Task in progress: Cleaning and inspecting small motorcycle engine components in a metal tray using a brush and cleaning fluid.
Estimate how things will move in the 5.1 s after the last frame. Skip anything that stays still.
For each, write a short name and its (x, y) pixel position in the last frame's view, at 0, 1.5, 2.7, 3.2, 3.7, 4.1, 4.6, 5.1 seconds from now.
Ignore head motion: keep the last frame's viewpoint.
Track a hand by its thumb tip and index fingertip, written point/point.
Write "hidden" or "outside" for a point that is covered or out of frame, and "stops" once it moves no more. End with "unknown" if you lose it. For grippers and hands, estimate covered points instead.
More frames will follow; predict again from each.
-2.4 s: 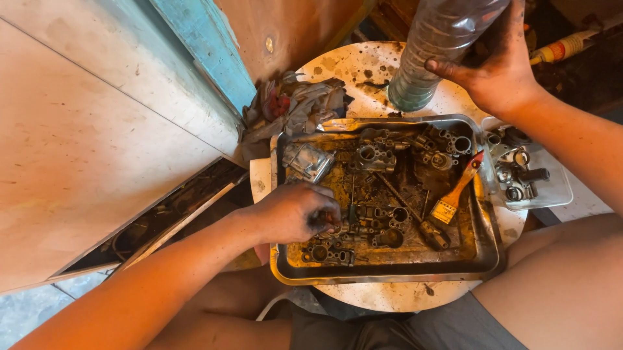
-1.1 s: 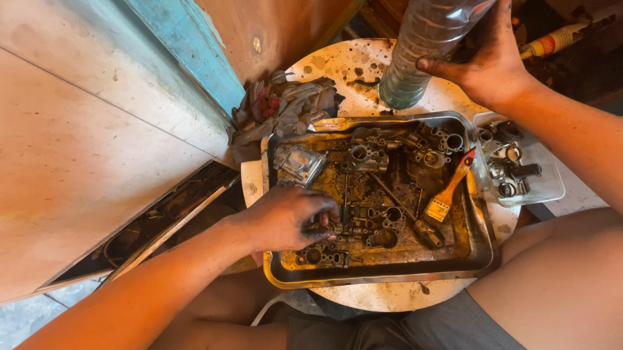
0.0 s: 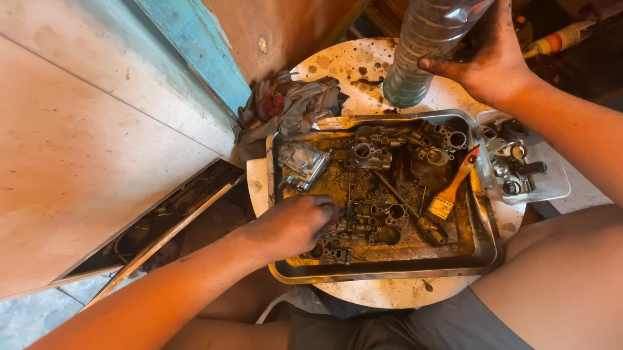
shiny silver carburetor: (304, 164) (304, 164) (306, 166) (300, 171) (288, 171) (232, 178) (252, 187) (285, 196)
dark greasy carburetor body: (379, 224) (379, 224) (379, 224) (369, 233) (382, 199) (287, 149) (313, 150) (313, 150)
left hand: (316, 228)/(328, 229) (333, 152)/(327, 147) (321, 179)/(313, 140) (311, 189)/(307, 152) (291, 204)/(285, 168) (231, 215)/(235, 159) (245, 227)/(255, 169) (276, 235)/(293, 182)
right hand: (422, 61)/(463, 4) (447, 75)/outside (408, 257)/(381, 195) (389, 268)/(369, 216) (390, 242)/(374, 181) (292, 185)/(292, 139) (341, 190)/(340, 165) (373, 241)/(370, 229)

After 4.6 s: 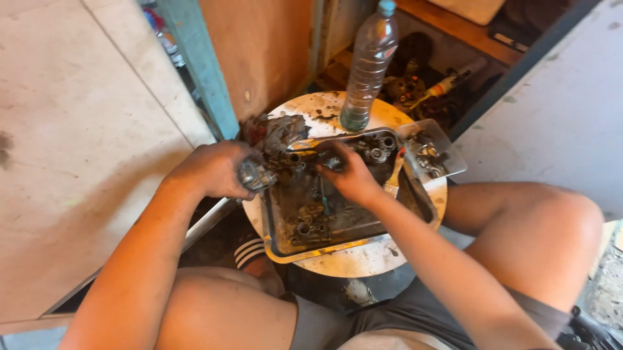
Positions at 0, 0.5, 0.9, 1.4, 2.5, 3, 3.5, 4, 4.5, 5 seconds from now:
shiny silver carburetor: (255, 175) (280, 182) (298, 190) (300, 194) (299, 193) (299, 186) stops
left hand: (254, 199)/(257, 162) (276, 208)/(284, 170) (303, 212)/(298, 180) (302, 209)/(295, 181) (310, 186)/(294, 182) (306, 181)/(295, 175) (304, 178)/(294, 178) (304, 177)/(290, 176) (303, 177)/(293, 179) (304, 177)/(297, 180)
right hand: (318, 168)/(316, 149) (347, 211)/(343, 202) (348, 216)/(347, 202) (343, 224)/(341, 202) (345, 221)/(344, 203) (342, 219)/(343, 205) (345, 221)/(345, 206) (342, 220)/(340, 208) (349, 214)/(340, 204) (351, 212)/(343, 205)

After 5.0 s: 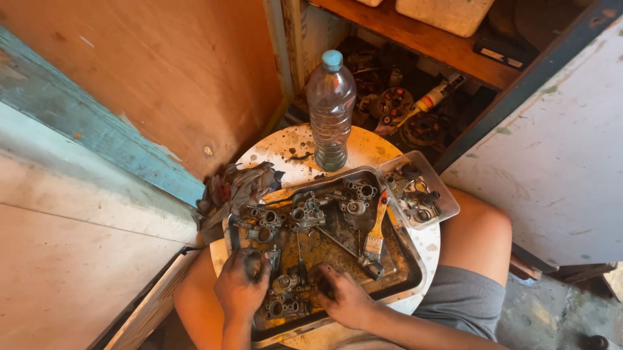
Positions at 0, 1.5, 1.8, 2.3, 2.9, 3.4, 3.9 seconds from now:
shiny silver carburetor: (263, 263) (264, 257) (302, 272) (359, 279) (320, 261) (332, 269) (328, 273)
long dark-handled screwdriver: (351, 254) (351, 254) (351, 254) (351, 254) (351, 254) (355, 251) (357, 237)
grimy carburetor body with round cap: (285, 297) (285, 297) (302, 306) (287, 294) (261, 286) (263, 276) (263, 276)
left hand: (264, 255)/(258, 256) (267, 250)/(255, 243) (300, 264)/(291, 250) (362, 276)/(349, 268) (327, 263)/(310, 248) (336, 268)/(322, 260) (330, 270)/(320, 259)
right hand: (319, 292)/(309, 285) (351, 264)/(367, 228) (351, 264)/(366, 229) (358, 269)/(368, 229) (357, 265)/(370, 226) (360, 264)/(362, 236) (359, 258)/(362, 246)

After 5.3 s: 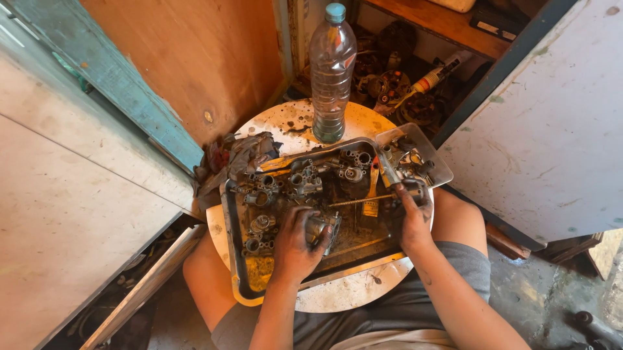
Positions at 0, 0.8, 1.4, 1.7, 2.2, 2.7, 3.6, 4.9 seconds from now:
long dark-handled screwdriver: (385, 197) (396, 204) (392, 216) (390, 216) (388, 217) (379, 203) (373, 205) (330, 226)
left hand: (327, 227)/(317, 215) (336, 244)/(322, 212) (331, 248)/(319, 217) (331, 247)/(320, 216) (331, 253)/(321, 216) (326, 249)/(315, 213) (330, 239)/(316, 215) (339, 259)/(316, 210)
right hand: (397, 184)/(404, 181) (414, 186)/(427, 176) (408, 196)/(423, 188) (400, 197)/(415, 192) (400, 195)/(413, 192) (388, 195)/(403, 193) (380, 204)/(387, 198) (325, 251)/(325, 218)

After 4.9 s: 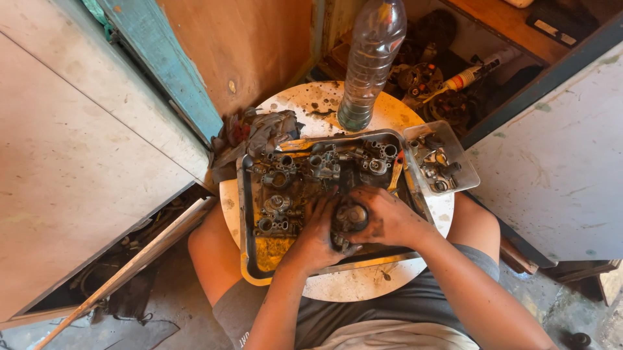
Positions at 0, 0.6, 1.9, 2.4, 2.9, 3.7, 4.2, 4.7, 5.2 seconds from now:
shiny silver carburetor: (343, 231) (351, 231) (348, 225) (348, 225) (347, 225) (350, 225) (354, 227) (350, 225) (357, 211)
long dark-handled screwdriver: (353, 216) (443, 190) (432, 201) (426, 203) (422, 205) (421, 209) (415, 204) (423, 208) (422, 205)
left hand: (357, 251)/(341, 198) (349, 244)/(355, 207) (343, 236)/(350, 211) (340, 236)/(350, 210) (338, 236)/(350, 211) (341, 238)/(350, 210) (342, 242)/(357, 211) (339, 239)/(354, 212) (380, 202)/(393, 210)
right hand: (346, 241)/(350, 208) (446, 191)/(451, 176) (472, 191)/(436, 188) (466, 193)/(425, 192) (463, 194)/(422, 195) (456, 188)/(415, 202) (436, 183)/(417, 201) (448, 198)/(416, 189) (451, 182)/(424, 201)

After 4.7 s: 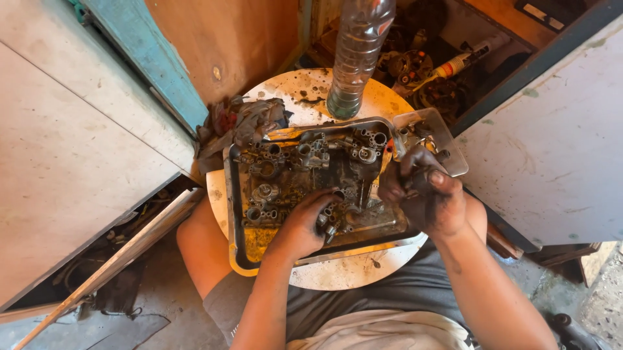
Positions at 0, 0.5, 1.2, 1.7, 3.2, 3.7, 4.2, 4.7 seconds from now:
shiny silver carburetor: (338, 214) (344, 199) (345, 194) (340, 193) (346, 211) (346, 210) (350, 211) (355, 213)
long dark-handled screwdriver: (409, 194) (408, 192) (401, 178) (406, 182) (429, 196) (408, 189) (400, 175) (408, 169)
left hand: (327, 229)/(342, 201) (367, 190)/(380, 197) (370, 200)/(373, 215) (373, 205)/(376, 208) (350, 231)/(346, 184) (350, 231)/(344, 185) (384, 193)/(392, 174) (387, 186)/(390, 182)
right hand: (433, 184)/(402, 176) (436, 168)/(410, 188) (404, 185)/(390, 194) (401, 191)/(388, 161) (394, 194)/(391, 203) (370, 192)/(374, 197) (362, 185)/(371, 195) (445, 162)/(427, 136)

